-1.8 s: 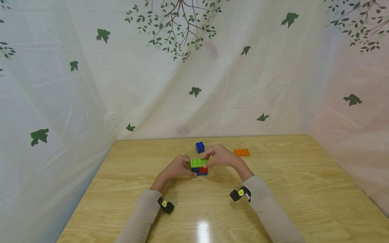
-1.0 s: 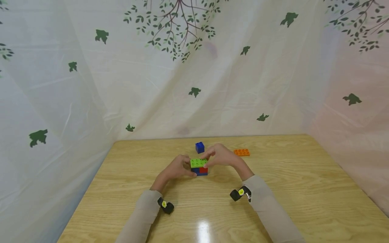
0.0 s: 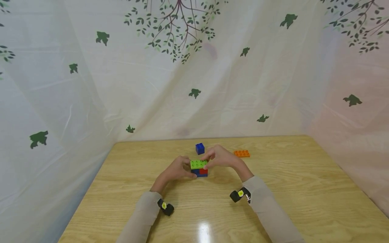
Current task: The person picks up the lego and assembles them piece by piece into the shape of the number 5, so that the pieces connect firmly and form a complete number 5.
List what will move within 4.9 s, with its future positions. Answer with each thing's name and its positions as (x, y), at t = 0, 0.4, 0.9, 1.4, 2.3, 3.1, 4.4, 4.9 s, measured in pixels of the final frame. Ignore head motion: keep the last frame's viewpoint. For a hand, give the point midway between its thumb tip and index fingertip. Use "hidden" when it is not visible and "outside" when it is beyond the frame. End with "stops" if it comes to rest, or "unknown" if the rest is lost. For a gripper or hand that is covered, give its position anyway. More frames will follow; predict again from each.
left hand: (197, 174) (197, 174) (197, 174) (197, 174) (192, 149) (196, 147) (198, 149) (197, 150)

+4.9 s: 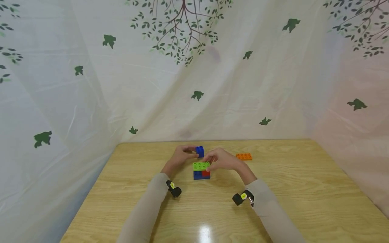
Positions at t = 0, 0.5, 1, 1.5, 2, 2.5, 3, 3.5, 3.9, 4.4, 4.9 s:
blue square lego brick: (199, 152) (197, 149) (196, 152) (197, 157) (197, 159) stops
left hand: (199, 152) (196, 149) (195, 152) (195, 156) (195, 158) (196, 161) stops

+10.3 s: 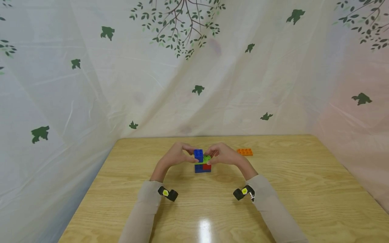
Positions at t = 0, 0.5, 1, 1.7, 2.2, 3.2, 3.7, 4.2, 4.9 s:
right hand: (205, 160) (205, 160) (206, 160) (206, 160) (205, 160) (206, 161) (206, 160) (205, 159) (217, 145)

